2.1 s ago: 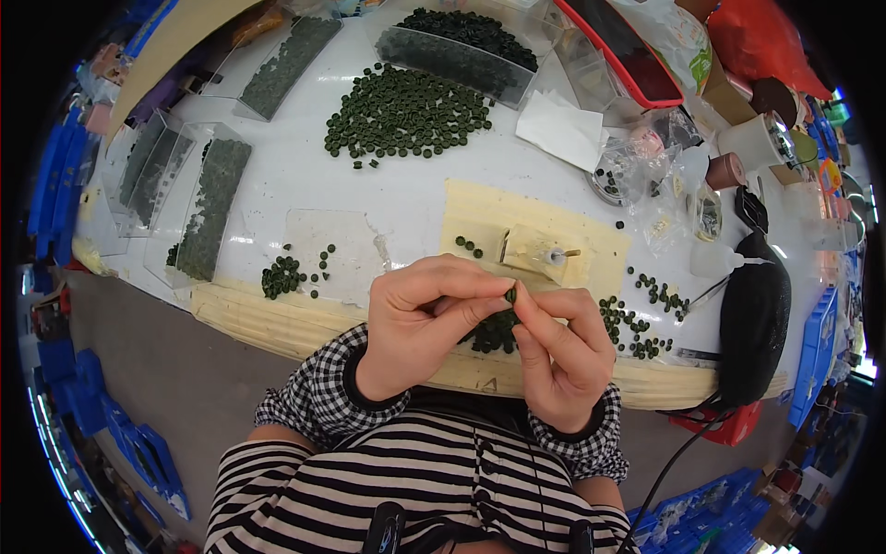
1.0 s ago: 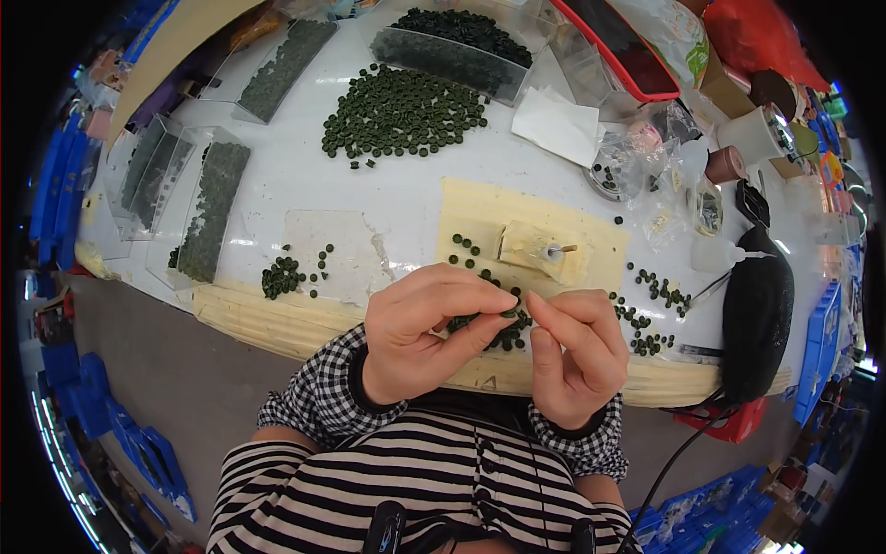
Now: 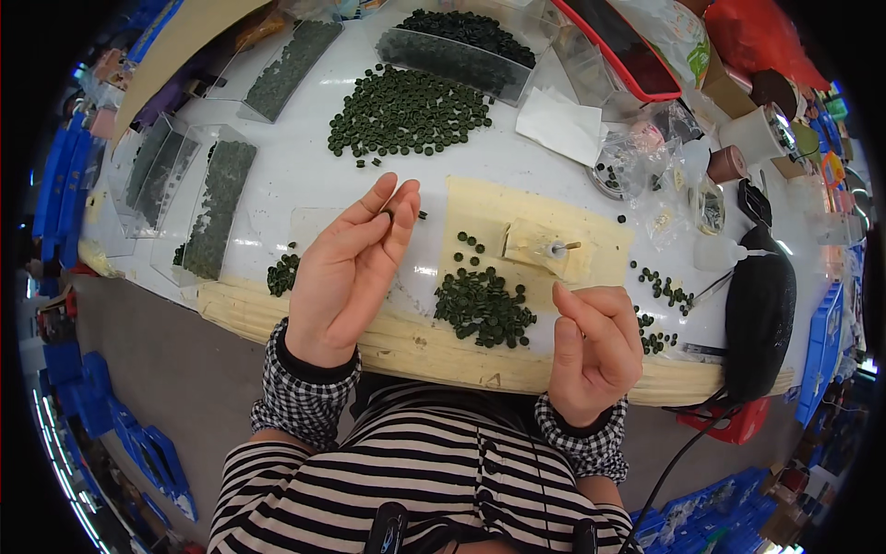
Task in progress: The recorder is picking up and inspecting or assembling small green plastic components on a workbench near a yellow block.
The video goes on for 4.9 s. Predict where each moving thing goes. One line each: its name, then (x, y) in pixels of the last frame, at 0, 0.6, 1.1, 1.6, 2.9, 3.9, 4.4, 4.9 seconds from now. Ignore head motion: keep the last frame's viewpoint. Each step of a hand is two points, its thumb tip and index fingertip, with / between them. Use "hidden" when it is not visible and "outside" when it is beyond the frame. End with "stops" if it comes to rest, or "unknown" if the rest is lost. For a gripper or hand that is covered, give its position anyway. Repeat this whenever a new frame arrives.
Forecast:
thin needle applicator with tan handle: (572, 245) (572, 245) (596, 293) (579, 295) (572, 294) (564, 247) (571, 255) (571, 255)
small green plastic component: (386, 215) (487, 266) (498, 277) (501, 282) (508, 288) (493, 279) stops
left hand: (372, 205)/(393, 179) (466, 258)/(500, 253) (472, 264)/(508, 265) (476, 267)/(501, 279) (484, 289)/(504, 267) (471, 268)/(495, 266) (467, 273)/(497, 262) (473, 283)/(496, 266)
right hand: (553, 313)/(559, 287) (587, 256)/(601, 226) (602, 291)/(615, 280) (592, 293)/(596, 281) (585, 294)/(586, 284) (569, 256)/(581, 252) (574, 268)/(583, 249) (513, 303)/(516, 284)

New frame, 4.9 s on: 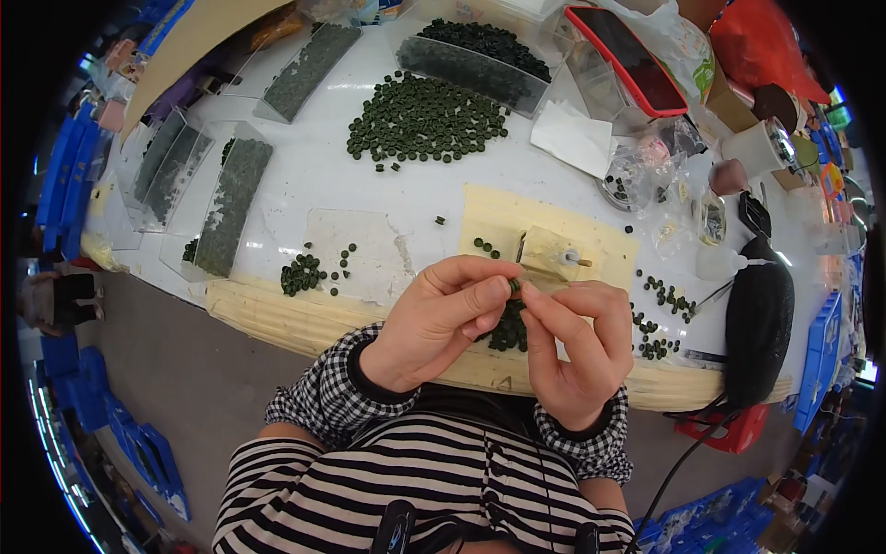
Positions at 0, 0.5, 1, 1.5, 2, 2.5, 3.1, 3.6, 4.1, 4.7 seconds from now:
small green plastic component: (440, 220) (440, 220) (440, 220) (440, 220) (440, 220) (440, 220) (440, 220) (440, 220) (469, 227) (428, 171)
small green plastic component: (514, 285) (516, 286) (516, 289) (521, 294) (522, 297) (523, 311) (530, 332) (428, 230) hidden hidden
left hand: (490, 287)/(512, 271) (493, 292)/(512, 270) (497, 292)/(517, 271) (502, 286)/(529, 276) (505, 289)/(525, 274) (501, 313)/(515, 296) (512, 330)/(522, 317) (437, 242)/(432, 228) (456, 232)/(464, 210) (472, 255)/(486, 236)
right hand: (527, 307)/(533, 288) (531, 302)/(538, 280) (529, 301)/(540, 284) (527, 303)/(538, 293) (528, 307)/(540, 294) (522, 319)/(537, 303) (522, 326)/(533, 317) (524, 327)/(528, 299) (534, 326)/(543, 300) (535, 320)/(542, 297)

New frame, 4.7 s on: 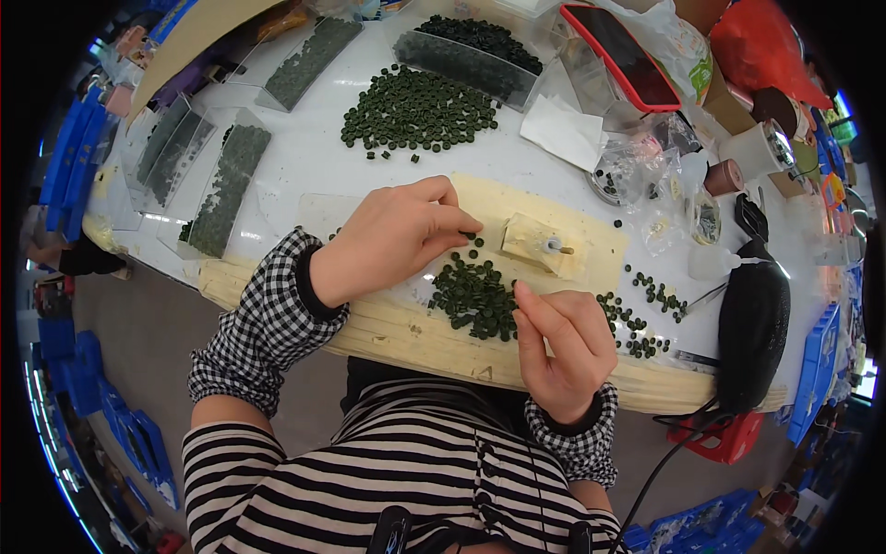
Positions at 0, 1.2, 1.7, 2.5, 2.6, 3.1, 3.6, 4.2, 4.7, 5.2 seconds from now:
thin needle applicator with tan handle: (566, 251) (567, 250) (565, 276) (569, 273) (592, 267) (562, 248) stops
small green plastic component: (471, 235) (495, 258) (503, 275) (502, 271) (502, 266) (509, 275) stops
left hand: (459, 243)/(474, 225) (473, 245)/(494, 275) (486, 257)/(504, 289) (486, 256)/(506, 282) (487, 259)/(504, 276) (500, 287)/(512, 265) (498, 289)/(509, 264) stops
right hand: (518, 309)/(524, 283) (577, 261)/(588, 242) (586, 279)/(576, 269) (589, 275)/(582, 264) (601, 271)/(603, 260) (567, 260)/(581, 248) (515, 307)/(521, 273) (510, 310)/(511, 278) (511, 309)/(515, 277) unknown

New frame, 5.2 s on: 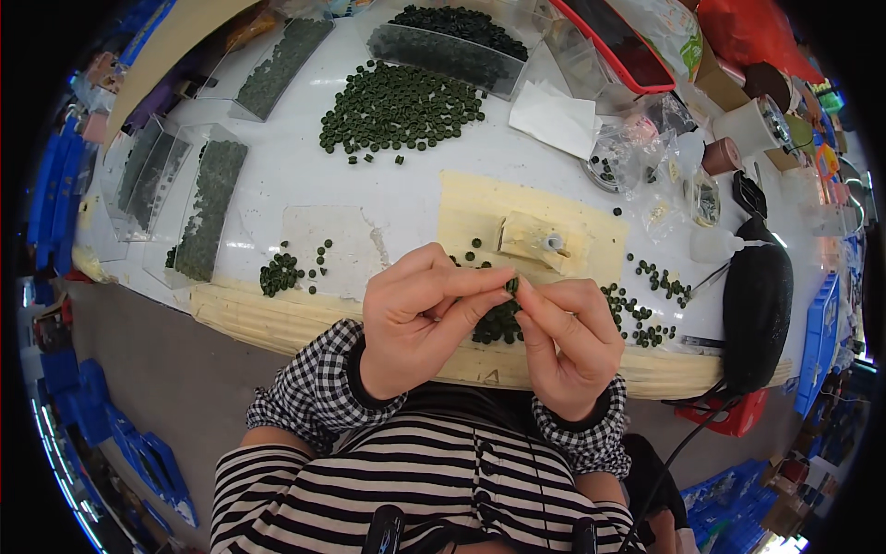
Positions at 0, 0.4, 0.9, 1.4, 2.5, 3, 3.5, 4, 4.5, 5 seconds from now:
small green plastic component: (512, 285) (511, 286) (511, 285) (517, 287) (513, 296) (515, 291) (501, 313) (510, 303) (511, 301) (431, 214)
left hand: (495, 300)/(508, 268) (492, 297)/(507, 269) (494, 296)/(507, 269) (497, 296)/(505, 275) (502, 311)/(511, 277) (501, 309)/(505, 280) (502, 322)/(510, 302) (503, 319)/(519, 285) (503, 315)/(518, 281) (430, 220)/(431, 201)

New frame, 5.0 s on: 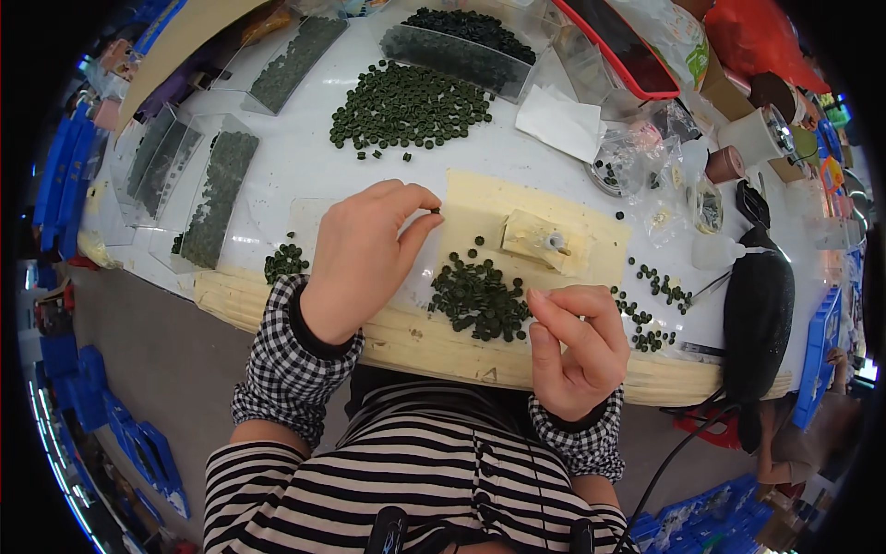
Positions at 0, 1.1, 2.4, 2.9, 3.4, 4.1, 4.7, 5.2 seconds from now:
small green plastic component: hidden (472, 242) (462, 232) (464, 235) (468, 236) (478, 248) (503, 259) (509, 252)
left hand: (434, 216)/(436, 198) (456, 224)/(497, 221) (443, 222)/(469, 226) (448, 226)/(473, 220) (451, 233)/(479, 218) (456, 246)/(483, 232) (484, 258)/(516, 238) (490, 249)/(523, 240)
right hand: (530, 319)/(531, 292) (575, 287)/(584, 266) (624, 38)/(651, 29) (667, 46)/(675, 46) (758, 75)/(732, 43) (724, 217)/(700, 197) (596, 305)/(599, 290) (582, 259)/(590, 244)

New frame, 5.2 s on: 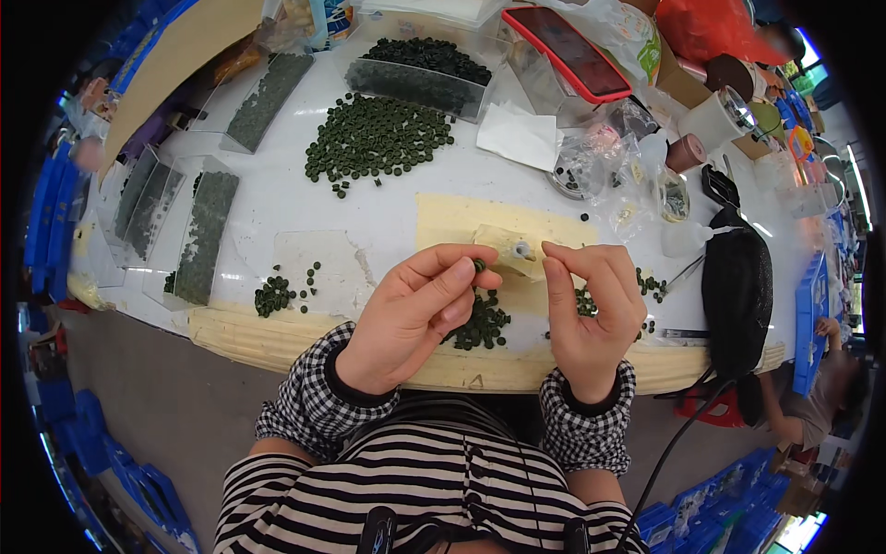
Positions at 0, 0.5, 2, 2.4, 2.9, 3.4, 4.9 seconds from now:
thin needle applicator with tan handle: (530, 258) (530, 255) (530, 254) (534, 254) (569, 295) (548, 288) (534, 251)
small green plastic component: (478, 265) (476, 270) hidden (386, 191) stops
small green plastic component: hidden hidden hidden (416, 227) (482, 280) (486, 283) (478, 279)
left hand: (461, 264)/(491, 252) (460, 268)/(491, 256) (375, 208)/(392, 186) (394, 223)/(421, 208) (455, 267)/(495, 274) (462, 266)/(500, 269) (465, 282)/(475, 262)
right hand: (548, 262)/(553, 248) (538, 263)/(547, 247) (538, 263)/(542, 245) (541, 262)/(550, 250) (559, 296)/(569, 281) (538, 289)/(546, 275) (542, 279)/(550, 249)

